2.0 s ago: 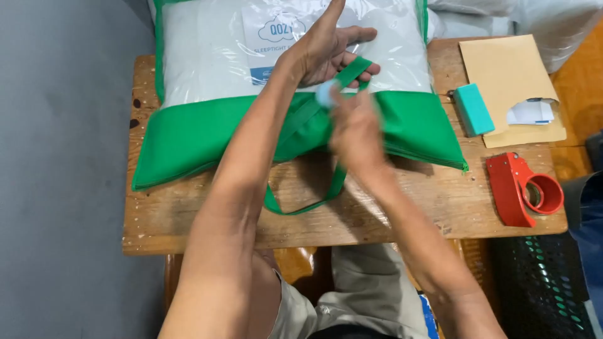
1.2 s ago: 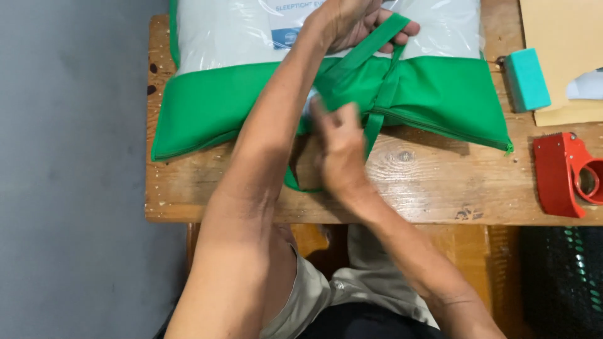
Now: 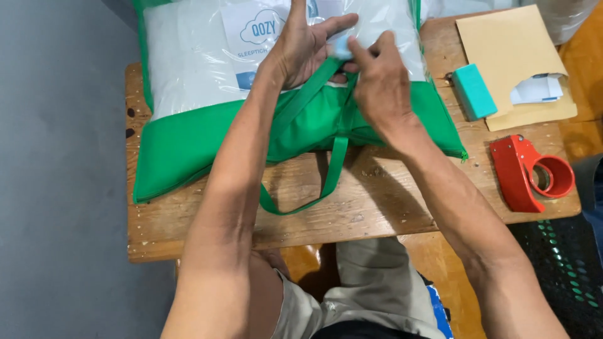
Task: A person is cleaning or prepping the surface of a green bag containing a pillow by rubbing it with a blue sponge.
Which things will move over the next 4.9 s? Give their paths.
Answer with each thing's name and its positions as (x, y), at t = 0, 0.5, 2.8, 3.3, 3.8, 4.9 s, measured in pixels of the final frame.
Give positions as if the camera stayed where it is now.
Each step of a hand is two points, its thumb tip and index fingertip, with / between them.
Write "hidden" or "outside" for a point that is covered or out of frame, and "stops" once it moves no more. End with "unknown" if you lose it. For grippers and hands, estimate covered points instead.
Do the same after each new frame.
small light blue brush: (345, 49) (356, 88) (260, 158) (280, 157) (331, 138) (445, 143)
left hand: outside/(358, 16) (356, 38)/(353, 21) unknown
right hand: (363, 60)/(350, 37) (374, 97)/(359, 77) (257, 164)/(241, 161) (298, 164)/(282, 158) (352, 147)/(335, 137) (444, 148)/(450, 137)

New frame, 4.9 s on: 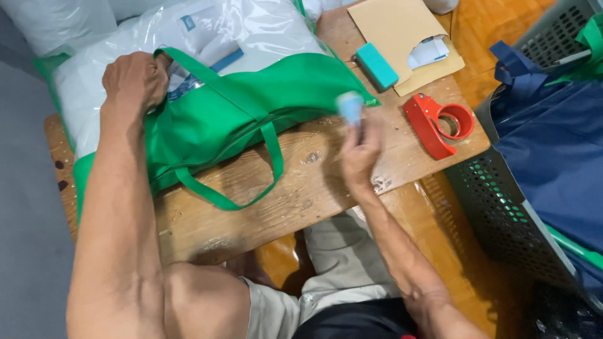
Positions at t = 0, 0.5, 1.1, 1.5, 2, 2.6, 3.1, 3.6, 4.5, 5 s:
green bag containing a pillow: (203, 94) (199, 96) (196, 98) (196, 92) (198, 89) (197, 92) (192, 96) (161, 111) (184, 109) (184, 123)
small light blue brush: (354, 118) (189, 186) (212, 160) (125, 201) (25, 269) (92, 233) (165, 170) (327, 154) (307, 188) (337, 172)
right hand: (354, 122)/(357, 111) (207, 185)/(194, 180) (190, 178)/(185, 176) (161, 192)/(131, 193) (59, 254)/(38, 258) (132, 221)/(100, 223) (206, 170)/(211, 176) (335, 158)/(335, 135) (292, 194)/(305, 175) (333, 167)/(333, 174)

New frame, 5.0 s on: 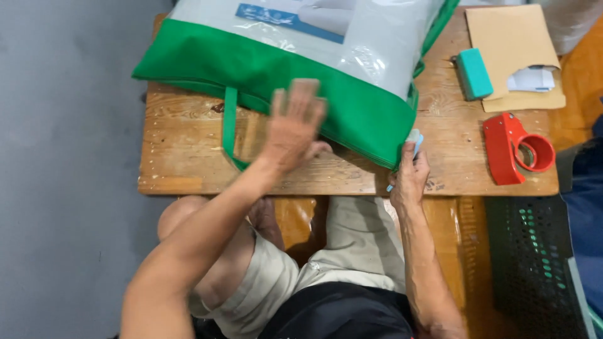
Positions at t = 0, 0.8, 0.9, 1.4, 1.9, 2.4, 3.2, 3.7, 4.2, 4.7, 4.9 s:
green bag containing a pillow: (301, 49) (336, 36) (397, 12) (307, 29) (260, 68) (260, 76) (261, 82) (278, 89) (281, 89) stops
small light blue brush: (414, 151) (403, 146) (396, 144) (423, 145) (383, 76) (448, 82) (504, 86) stops
teal sponge with gray pad: (474, 73) (474, 73) (474, 73) (474, 73) (474, 73) (474, 73) (467, 60) (426, 66) (431, 77) (395, 55) (399, 56)
left hand: (325, 148)/(325, 101) (387, 69)/(428, 26) (377, 62)/outside (105, 10)/outside (176, 137)/(197, 145) (143, 158)/(157, 130) (164, 168)/(153, 178) (239, 181)/(225, 163) (233, 158)/(189, 162) (244, 160)/(222, 157) (255, 164)/(236, 158)
right hand: (412, 144)/(405, 153) (406, 146)/(398, 157) (398, 143)/(375, 147) (418, 144)/(418, 130) (367, 79)/(392, 66) (450, 88)/(455, 76) (459, 77)/(471, 64) (421, 74)/(430, 56) (418, 90)/(439, 81) (404, 55)/(409, 37) (419, 51)/(405, 43)

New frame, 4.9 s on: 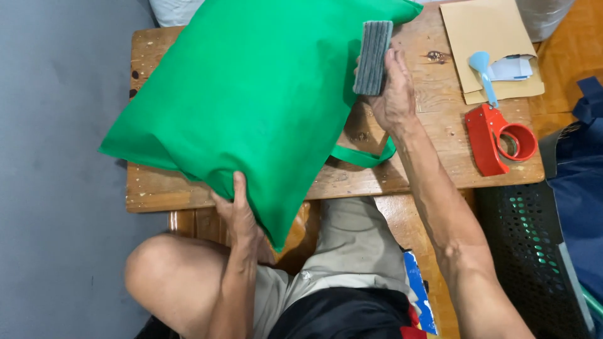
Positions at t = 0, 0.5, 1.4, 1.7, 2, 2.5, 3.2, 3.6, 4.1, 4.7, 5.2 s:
green bag containing a pillow: (259, 96) (261, 82) (245, 103) (231, 103) (246, 93) (240, 101) (231, 108) (235, 104) (237, 107) (253, 109) (260, 114)
teal sponge with gray pad: (372, 57) (299, 123) (255, 228) (295, 44) (222, 190) (238, 143) (264, 70) (266, 181) (294, 129) (201, 165) (290, 238)
left hand: (236, 175)/(219, 170) (240, 160)/(230, 160) (250, 189)/(256, 189) (216, 189)/(219, 178) (214, 184)/(222, 181) (214, 189)/(223, 180) (215, 189)/(221, 182) (236, 165)/(236, 165) (234, 173)/(231, 167) (233, 185)/(241, 187) (230, 182)/(236, 186)
right hand: (391, 51)/(377, 43) (308, 140)/(308, 116) (282, 232)/(264, 216) (315, 39)/(313, 25) (263, 188)/(243, 174) unknown

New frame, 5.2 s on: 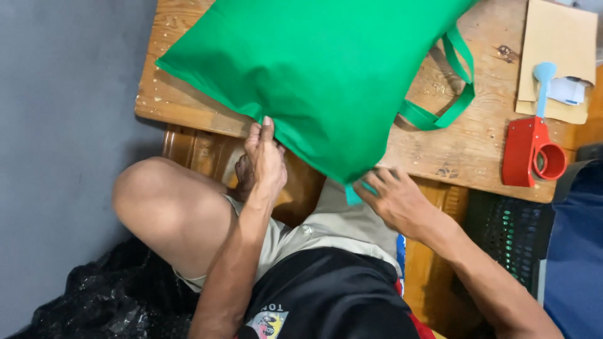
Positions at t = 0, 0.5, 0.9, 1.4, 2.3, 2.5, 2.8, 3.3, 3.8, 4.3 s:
green bag containing a pillow: (325, 52) (332, 34) (352, 34) (345, 44) (354, 29) (355, 21) (352, 31) (358, 27) (361, 16) (359, 21)
teal sponge with gray pad: (356, 193) outside (315, 44) (275, 104) outside (274, 91) outside (236, 92) (236, 78) outside
left hand: (268, 118)/(272, 125) (294, 108)/(284, 104) (298, 126)/(302, 121) (292, 135)/(294, 125) (288, 113)/(280, 107) (288, 119)/(278, 114) (289, 120)/(279, 114) (293, 130)/(286, 126) (285, 122)/(282, 119) (289, 119)/(288, 116)
right hand: (366, 199)/(353, 187) outside (336, 58)/(328, 39) (291, 116)/(279, 103) outside (301, 94)/(285, 86) outside (262, 100)/(243, 81) (253, 81)/(238, 64) outside

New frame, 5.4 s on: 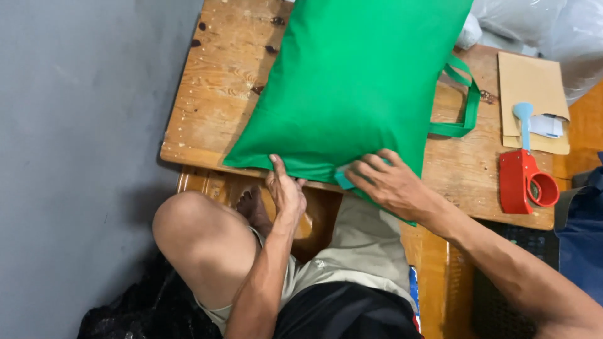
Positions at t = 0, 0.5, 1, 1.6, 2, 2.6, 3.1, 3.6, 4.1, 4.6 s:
green bag containing a pillow: (353, 80) (349, 90) (366, 93) (364, 100) (376, 101) (374, 94) (369, 87) (369, 87) (361, 81) (366, 78)
teal sponge with gray pad: (347, 177) (413, 224) (315, 150) (452, 163) (392, 195) (334, 140) (238, 152) (330, 161) outside outside
left hand: (272, 162)/(283, 162) (266, 150)/(259, 152) (283, 163)/(292, 162) (275, 166)/(287, 160) (360, 204)/(353, 184) (341, 144)/(317, 124) (244, 148)/(204, 140) (315, 174)/(287, 160) (275, 159)/(268, 156) (278, 159)/(272, 155)
right hand: (360, 184)/(348, 175) (429, 234)/(417, 212) (312, 165)/(333, 138) (434, 172)/(465, 160) (385, 208)/(411, 189) (394, 132)/(403, 105) (391, 141)/(404, 115) (334, 158)/(320, 154) (329, 9)/outside (300, 18)/(304, 10)

